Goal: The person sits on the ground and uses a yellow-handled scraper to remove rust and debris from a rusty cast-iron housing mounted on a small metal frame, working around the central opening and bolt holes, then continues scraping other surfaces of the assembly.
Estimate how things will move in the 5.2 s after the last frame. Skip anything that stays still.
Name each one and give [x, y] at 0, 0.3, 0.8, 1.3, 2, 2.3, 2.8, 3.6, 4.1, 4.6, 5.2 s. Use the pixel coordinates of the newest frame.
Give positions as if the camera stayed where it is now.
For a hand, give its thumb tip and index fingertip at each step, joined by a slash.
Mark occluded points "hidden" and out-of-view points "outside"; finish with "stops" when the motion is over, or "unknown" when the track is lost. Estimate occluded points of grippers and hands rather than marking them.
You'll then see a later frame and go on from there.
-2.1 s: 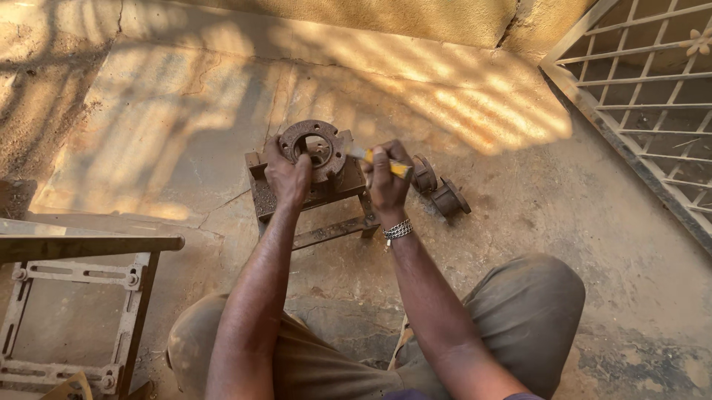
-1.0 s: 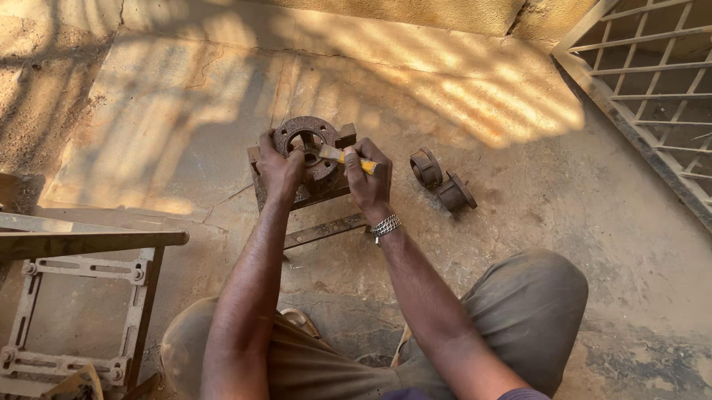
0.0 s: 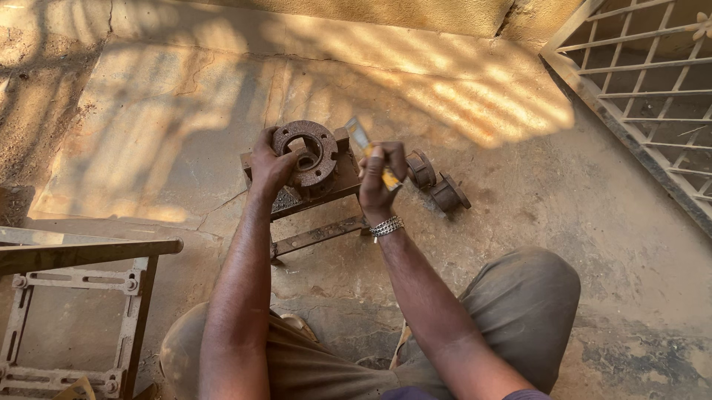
yellow-handled metal scraper: [374, 156] [361, 159] [377, 147] [379, 149] [365, 164] [375, 158] [359, 162] [381, 154] [378, 155] [382, 152] [363, 161]
rusty round cast-iron housing: [305, 154] [304, 155] [307, 156] [310, 156] [309, 154] [312, 154] [314, 152] [320, 151] [322, 149] [325, 157] [310, 165]
left hand: [305, 156]/[276, 131] [296, 158]/[280, 134] [294, 160]/[280, 130] [310, 152]/[281, 129] [310, 154]/[283, 131] [307, 155]/[288, 130] [299, 155]/[288, 129] [305, 155]/[287, 134] [308, 151]/[291, 136] [309, 158]/[296, 132] [296, 166]/[285, 138]
right hand: [365, 147]/[362, 158] [361, 146]/[360, 156] [370, 142]/[367, 152] [376, 145]/[373, 154] [366, 151]/[367, 164] [372, 144]/[372, 158] [356, 151]/[360, 160] [380, 148]/[376, 152] [374, 139]/[373, 152] [399, 150]/[381, 141] [375, 156]/[360, 152]

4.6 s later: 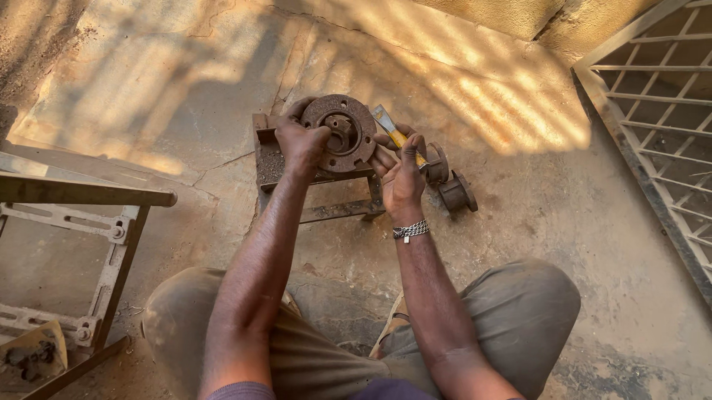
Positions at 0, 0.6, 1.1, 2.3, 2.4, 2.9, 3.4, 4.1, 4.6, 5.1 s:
yellow-handled metal scraper: [400, 139] [379, 145] [388, 162] [390, 157] [394, 157] [392, 151] [383, 151] [373, 145] [381, 147] [399, 146]
rusty round cast-iron housing: [338, 133] [321, 139] [323, 148] [328, 147] [328, 147] [329, 147] [328, 146] [330, 146] stops
left hand: [322, 132]/[313, 102] [306, 137]/[300, 106] [311, 143]/[308, 114] [315, 139]/[313, 112] [316, 141]/[315, 112] [315, 141]/[314, 114] [317, 141]/[313, 112] [320, 138]/[315, 114] [330, 141]/[332, 112] [321, 141]/[318, 115]
right hand: [419, 140]/[401, 127] [392, 142]/[376, 135] [394, 158]/[389, 153] [388, 148]/[386, 154] [385, 147]/[385, 154] [390, 146]/[386, 146] [379, 147]/[376, 147] [376, 137]/[372, 139] [376, 140]/[372, 140] [395, 142]/[389, 139]

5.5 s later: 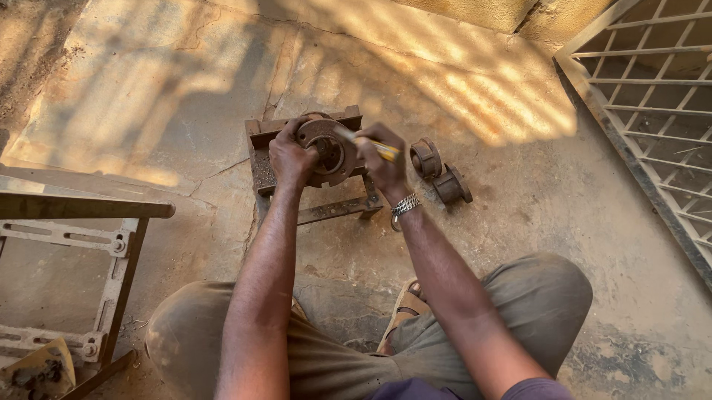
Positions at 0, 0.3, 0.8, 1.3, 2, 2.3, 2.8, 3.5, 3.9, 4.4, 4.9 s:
yellow-handled metal scraper: [368, 143] [369, 142] [363, 137] [376, 135] [375, 133] [382, 130] [365, 139] [381, 137] [367, 134] [359, 133] [367, 149]
left hand: [314, 144]/[309, 118] [320, 143]/[314, 123] [321, 142]/[312, 119] [324, 148]/[325, 118] [326, 142]/[320, 115] [316, 143]/[307, 119] [313, 139]/[301, 114] [308, 145]/[294, 115] [316, 146]/[314, 116] [317, 150]/[315, 121] [327, 152]/[321, 116]
right hand: [373, 135]/[368, 137] [364, 135]/[360, 140] [364, 128]/[360, 131] [365, 127]/[360, 128] [376, 123]/[371, 126] [373, 123]/[368, 122] [362, 131]/[358, 134] [369, 126]/[364, 128] [362, 125]/[360, 132] [354, 130]/[353, 129] [355, 145]/[360, 134]

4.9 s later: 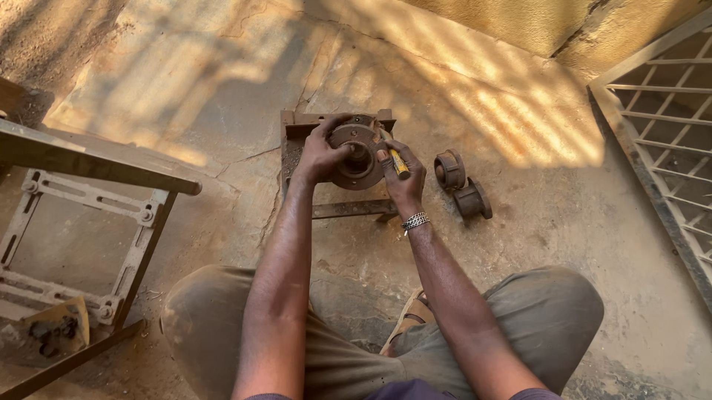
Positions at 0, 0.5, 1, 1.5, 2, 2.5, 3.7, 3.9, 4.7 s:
yellow-handled metal scraper: [393, 153] [414, 155] [409, 148] [417, 146] [412, 151] [440, 139] [409, 123] [413, 119] [400, 119]
rusty round cast-iron housing: [356, 154] [372, 151] [377, 151] [380, 150] [380, 149] [380, 150] [376, 136] [374, 137] [350, 137]
left hand: [353, 152]/[352, 115] [362, 131]/[363, 110] [364, 121]/[367, 112] [367, 121]/[369, 112] [366, 120]/[367, 111] [366, 122]/[369, 116] [370, 137]/[354, 107] [368, 132]/[349, 101] [336, 140]/[313, 116]
right hand: [382, 148]/[388, 138] [399, 142]/[402, 140] [399, 146]/[404, 134] [402, 142]/[407, 132] [399, 147]/[404, 138] [437, 137]/[439, 127] [404, 87]/[405, 95] [412, 90]/[411, 104] [403, 115]/[395, 108]

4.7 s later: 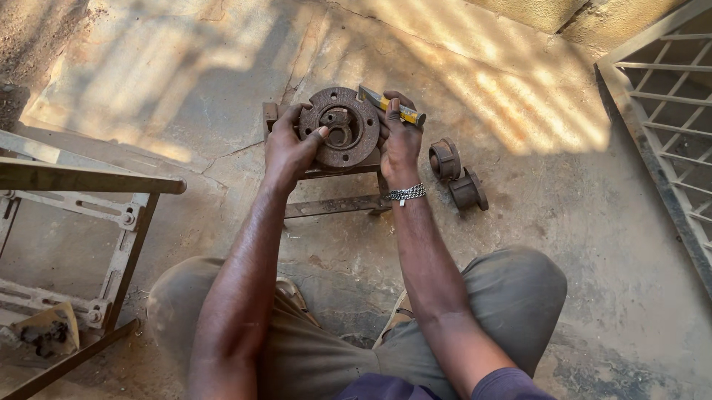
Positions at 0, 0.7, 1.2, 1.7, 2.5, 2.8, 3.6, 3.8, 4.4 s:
yellow-handled metal scraper: [392, 107] [393, 97] [440, 72] [396, 88] [370, 103] [381, 99] [376, 98] stops
rusty round cast-iron housing: [339, 128] [345, 119] [349, 111] [347, 117] stops
left hand: [325, 131]/[300, 106] [334, 121]/[309, 97] [345, 114]/[304, 84] [358, 163]/[321, 94] [364, 159]/[327, 89] [366, 157]/[328, 86] [364, 161]/[326, 91] stops
right hand: [395, 103]/[387, 96] [393, 90]/[387, 84] [435, 63]/[433, 54] [387, 95]/[388, 82] [371, 110]/[368, 83] [378, 106]/[379, 86] [375, 102]/[376, 76] [373, 107]/[373, 73] [372, 111]/[373, 84]

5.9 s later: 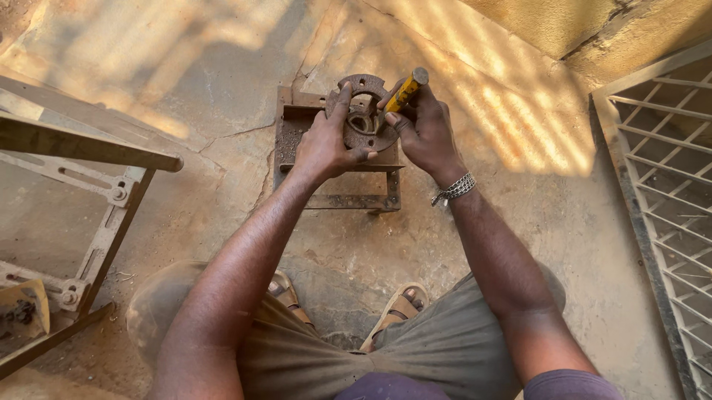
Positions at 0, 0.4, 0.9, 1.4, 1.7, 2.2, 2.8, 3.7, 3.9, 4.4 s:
yellow-handled metal scraper: [398, 99] [414, 94] [385, 102] [331, 88] [311, 84] [337, 102] [340, 104] [353, 104] [335, 98] [350, 94]
rusty round cast-iron housing: [364, 114] [362, 114] [355, 115] [355, 114] [340, 115] [348, 110] stops
left hand: [373, 160]/[345, 80] [370, 158]/[341, 82] [364, 147]/[362, 100] [345, 102]/[346, 89] [333, 95]/[324, 66] [349, 105]/[341, 88] [355, 106]/[347, 93] [358, 107]/[355, 96] [350, 105]/[345, 90] [359, 105]/[356, 87]
right hand: [391, 114]/[392, 87] [397, 98]/[402, 84] [372, 115]/[380, 97] [375, 136]/[357, 123] [354, 161]/[366, 111] [368, 157]/[372, 112] [361, 163]/[370, 111] [364, 167]/[374, 112] stops

